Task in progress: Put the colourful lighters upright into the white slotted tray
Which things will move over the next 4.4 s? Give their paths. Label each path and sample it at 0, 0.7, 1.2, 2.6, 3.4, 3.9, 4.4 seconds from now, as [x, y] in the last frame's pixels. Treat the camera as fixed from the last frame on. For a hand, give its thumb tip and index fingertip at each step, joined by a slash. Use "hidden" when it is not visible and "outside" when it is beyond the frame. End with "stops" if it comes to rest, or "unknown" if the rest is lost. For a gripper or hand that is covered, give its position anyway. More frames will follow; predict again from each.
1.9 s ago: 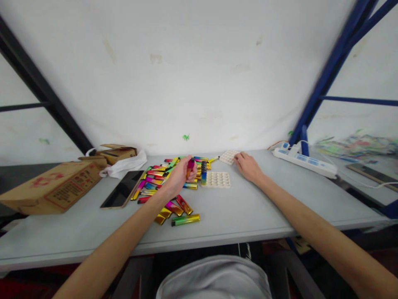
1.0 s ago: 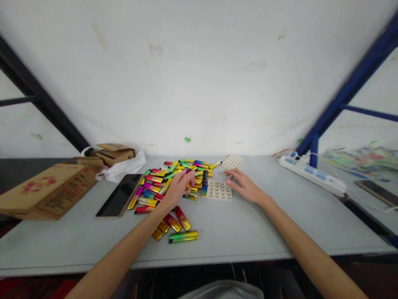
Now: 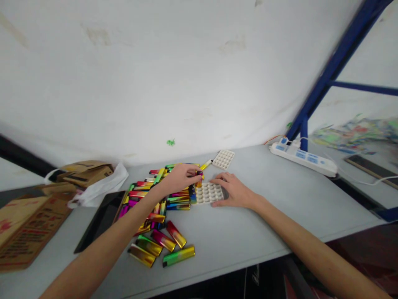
green and gold lighter: hidden hidden hidden [156, 173] [164, 186] [167, 186] [198, 182]
left hand: [203, 178]/[204, 177] [204, 182]/[205, 181] [156, 177]/[160, 172] [161, 172]/[159, 169] [167, 179]/[165, 192] [170, 177]/[173, 179] [201, 181]/[201, 178]
right hand: [214, 208]/[210, 183] [215, 211]/[208, 183] [220, 177]/[216, 176] [219, 176]/[215, 177] [220, 177]/[216, 177] [213, 205]/[209, 182] [211, 208]/[207, 184]

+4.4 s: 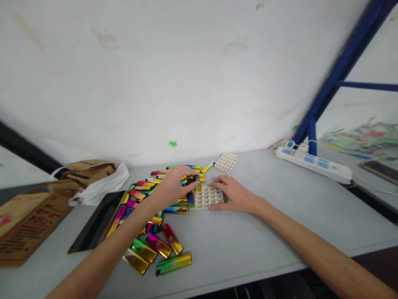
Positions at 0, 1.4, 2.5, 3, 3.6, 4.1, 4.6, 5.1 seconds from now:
silver and gold lighter: hidden hidden [144, 171] [163, 187] [169, 189] [194, 186] [196, 192] [195, 192]
left hand: [200, 183]/[201, 179] [155, 178]/[152, 178] [142, 162]/[146, 164] [165, 177]/[162, 197] [171, 177]/[177, 182] [196, 186]/[196, 178] [197, 195]/[201, 193] [196, 193]/[200, 189]

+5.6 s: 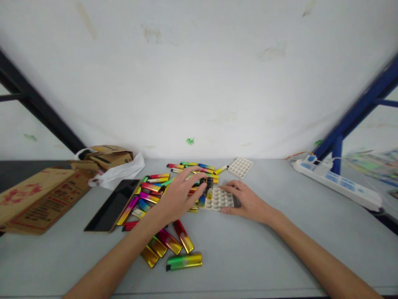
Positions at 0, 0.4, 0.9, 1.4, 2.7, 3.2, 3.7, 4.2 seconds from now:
red and gold lighter: hidden hidden [145, 178] [137, 178] [189, 188] [186, 187] [187, 181] [208, 191]
left hand: [200, 184]/[205, 178] [154, 178]/[153, 179] [154, 181]/[153, 181] [153, 180]/[149, 176] [194, 175]/[195, 191] [191, 177]/[190, 192] [194, 174]/[196, 177] [214, 191]/[214, 186]

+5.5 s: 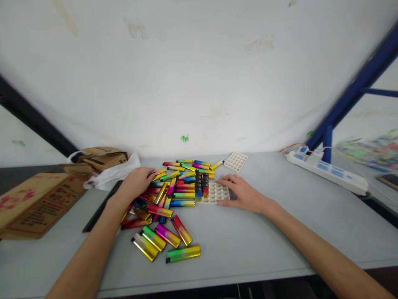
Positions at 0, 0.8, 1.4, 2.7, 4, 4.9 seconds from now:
white slotted tray: [213, 194] [213, 193] [213, 193] [213, 193] [218, 193] [224, 195]
red and gold lighter: [154, 175] [160, 167] [181, 185] [206, 192] [210, 199] [210, 199]
green and gold lighter: [183, 254] [183, 254] [183, 254] [183, 254] [183, 254] [193, 204]
magenta and gold lighter: [168, 235] [168, 235] [168, 235] [168, 235] [168, 235] [173, 210]
left hand: [156, 173]/[157, 171] [163, 160]/[159, 151] [187, 173]/[186, 191] [207, 195]/[210, 191] [187, 223]/[193, 212] [189, 208]/[195, 203]
right hand: [219, 205]/[215, 184] [218, 205]/[215, 183] [219, 206]/[215, 183] [219, 205]/[215, 183] [223, 205]/[219, 185] [232, 213]/[225, 186]

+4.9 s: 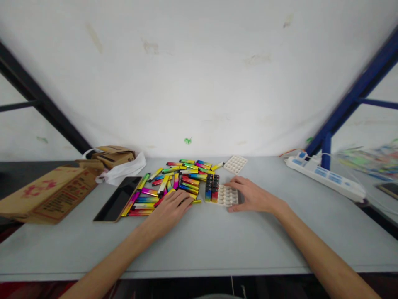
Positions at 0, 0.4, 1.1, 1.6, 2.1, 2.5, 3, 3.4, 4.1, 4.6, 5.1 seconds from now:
white slotted tray: [223, 195] [222, 195] [215, 197] stops
green and gold lighter: [193, 202] [189, 194] [178, 168] [178, 175] [181, 176] [181, 172] [207, 165] [219, 170] [214, 183] stops
left hand: [189, 206]/[195, 201] [186, 196]/[190, 194] [186, 164]/[184, 168] [184, 164]/[181, 182] [193, 172]/[183, 186] [190, 168]/[186, 178] [214, 153]/[213, 164] [223, 168]/[224, 169] [216, 182]/[218, 182] [200, 165]/[201, 164] [203, 166]/[205, 165]
right hand: [229, 212]/[224, 187] [229, 211]/[223, 187] [221, 213]/[215, 189] [220, 213]/[215, 189] [221, 213]/[216, 189] [221, 214]/[216, 189] [220, 213]/[215, 188] [220, 217]/[219, 186] stops

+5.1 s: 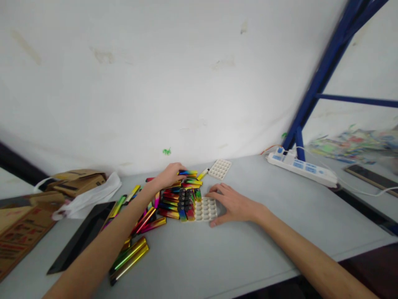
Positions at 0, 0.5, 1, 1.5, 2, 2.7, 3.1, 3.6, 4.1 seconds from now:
blue and gold lighter: [187, 173] [170, 179] [165, 192] [156, 188] [156, 196] [181, 179] [197, 196] stops
left hand: [187, 177]/[189, 175] [174, 181]/[177, 180] [170, 186]/[168, 191] [165, 182]/[164, 191] [161, 186]/[158, 203] [185, 176]/[187, 178] [199, 196]/[200, 192] [204, 200]/[204, 197] [200, 195]/[204, 187]

